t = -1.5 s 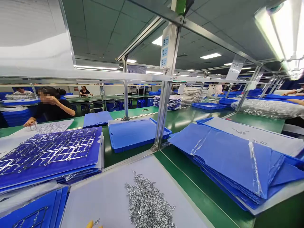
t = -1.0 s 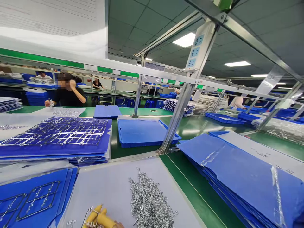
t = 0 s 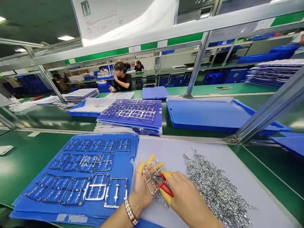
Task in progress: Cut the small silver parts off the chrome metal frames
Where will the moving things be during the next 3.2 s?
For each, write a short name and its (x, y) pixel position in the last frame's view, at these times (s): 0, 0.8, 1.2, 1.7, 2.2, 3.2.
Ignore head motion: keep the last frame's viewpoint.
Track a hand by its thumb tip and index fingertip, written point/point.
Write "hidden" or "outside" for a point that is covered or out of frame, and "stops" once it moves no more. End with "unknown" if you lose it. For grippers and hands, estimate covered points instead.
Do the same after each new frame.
red-handled cutting pliers: (163, 184) (162, 181) (169, 181) (167, 178) (167, 178) (167, 184)
left hand: (145, 161)/(154, 156) (149, 164)/(156, 159) (150, 163)/(159, 161) (150, 164)/(160, 164) (151, 165)/(159, 163) (146, 162)/(157, 160)
right hand: (166, 186)/(161, 176) (163, 182)/(162, 178) (169, 182)/(169, 176) (169, 179)/(168, 173) (169, 179)/(169, 174) (170, 185)/(170, 180)

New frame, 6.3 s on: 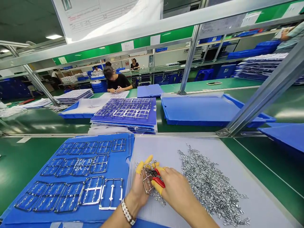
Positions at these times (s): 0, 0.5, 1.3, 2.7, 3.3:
red-handled cutting pliers: (156, 179) (158, 179) (158, 180) (161, 175) (166, 183)
left hand: (143, 160)/(152, 156) (144, 162)/(151, 157) (147, 165)/(151, 157) (143, 162)/(156, 162) (141, 160)/(154, 160)
right hand: (157, 179)/(156, 171) (157, 180)/(157, 173) (158, 181)/(158, 175) (162, 176)/(164, 171) (167, 182)/(168, 179)

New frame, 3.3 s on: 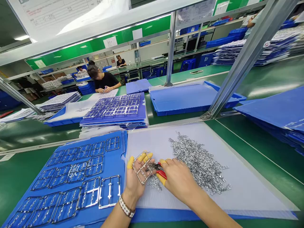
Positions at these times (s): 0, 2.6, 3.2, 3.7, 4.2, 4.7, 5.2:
red-handled cutting pliers: (160, 170) (160, 182) (158, 178) (152, 170) (151, 171) (154, 167) (152, 162)
chrome metal frame: (143, 168) (112, 184) stops
chrome metal frame: (90, 193) (91, 195) (137, 156) (144, 160) (144, 160) (144, 163) (145, 164)
left hand: (134, 155)/(147, 152) (93, 207)/(97, 179) (128, 149)/(141, 148) (138, 151)/(147, 145) (139, 153)/(147, 148) (139, 152)/(147, 148) (140, 153)/(149, 150)
right hand: (160, 170)/(161, 166) (161, 183)/(152, 167) (156, 174)/(150, 160) (151, 169)/(149, 158) (152, 170)/(150, 161) (155, 165)/(152, 155) (155, 160)/(151, 153)

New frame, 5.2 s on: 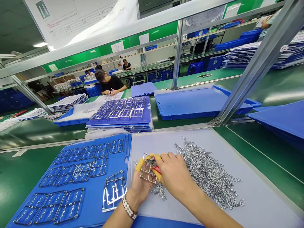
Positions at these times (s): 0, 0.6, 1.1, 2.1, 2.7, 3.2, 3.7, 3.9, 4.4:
red-handled cutting pliers: (156, 168) (166, 173) (164, 172) (164, 174) (161, 182) (166, 174) (154, 183) (145, 195) (153, 176)
left hand: (144, 157)/(154, 155) (144, 158)/(155, 155) (145, 158)/(157, 158) (145, 158)/(159, 161) (144, 158)/(156, 158) (146, 163)/(152, 156) unknown
right hand: (160, 166)/(156, 158) (168, 171)/(167, 164) (165, 171)/(165, 164) (168, 171)/(167, 165) (163, 180)/(163, 174) (162, 175)/(162, 169) (159, 182)/(149, 175) (154, 193)/(142, 183) (153, 177)/(153, 169)

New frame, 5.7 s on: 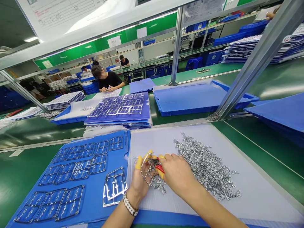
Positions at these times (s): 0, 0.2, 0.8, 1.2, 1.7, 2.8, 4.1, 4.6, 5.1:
red-handled cutting pliers: (158, 167) (162, 168) (161, 171) (160, 171) (157, 178) (167, 175) (156, 174) (154, 174) (157, 166)
chrome metal frame: (149, 168) (148, 168) (147, 168) (147, 168) (146, 167) (113, 177) stops
chrome metal frame: (116, 143) (116, 143) (116, 143) (116, 143) (116, 143) (116, 143) (149, 164) (149, 165) (150, 166)
left hand: (142, 155)/(152, 151) (139, 153)/(151, 152) (138, 154)/(149, 152) (137, 154)/(148, 151) (136, 154)/(147, 151) (122, 159)/(120, 143) (143, 150)/(153, 148) (143, 151)/(153, 149) (144, 152)/(155, 152)
right hand: (160, 165)/(161, 161) (163, 167)/(165, 164) (162, 171)/(164, 167) (163, 171)/(164, 167) (158, 179)/(159, 172) (166, 177)/(159, 164) (157, 172)/(154, 160) (160, 172)/(154, 163) (158, 165)/(156, 154)

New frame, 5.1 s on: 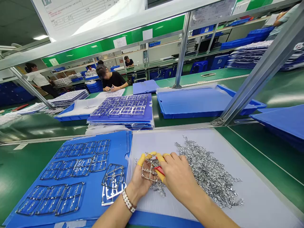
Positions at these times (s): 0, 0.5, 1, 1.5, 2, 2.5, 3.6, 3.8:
red-handled cutting pliers: (158, 168) (157, 167) (166, 171) (162, 170) (163, 178) (159, 178) (151, 178) (154, 173)
chrome metal frame: (150, 168) (151, 168) (151, 168) (151, 168) (149, 167) (149, 167) (144, 163) (146, 166)
left hand: (145, 153)/(156, 154) (146, 154)/(156, 154) (146, 154)/(159, 157) (146, 154)/(158, 159) (144, 153)/(158, 158) (144, 153)/(158, 157) (140, 152)/(148, 149) (142, 153)/(148, 147)
right hand: (159, 167)/(158, 155) (164, 165)/(159, 158) (170, 170)/(166, 161) (170, 169)/(166, 165) (167, 176)/(165, 167) (168, 177)/(162, 172) (152, 178)/(147, 167) (154, 174)/(153, 164)

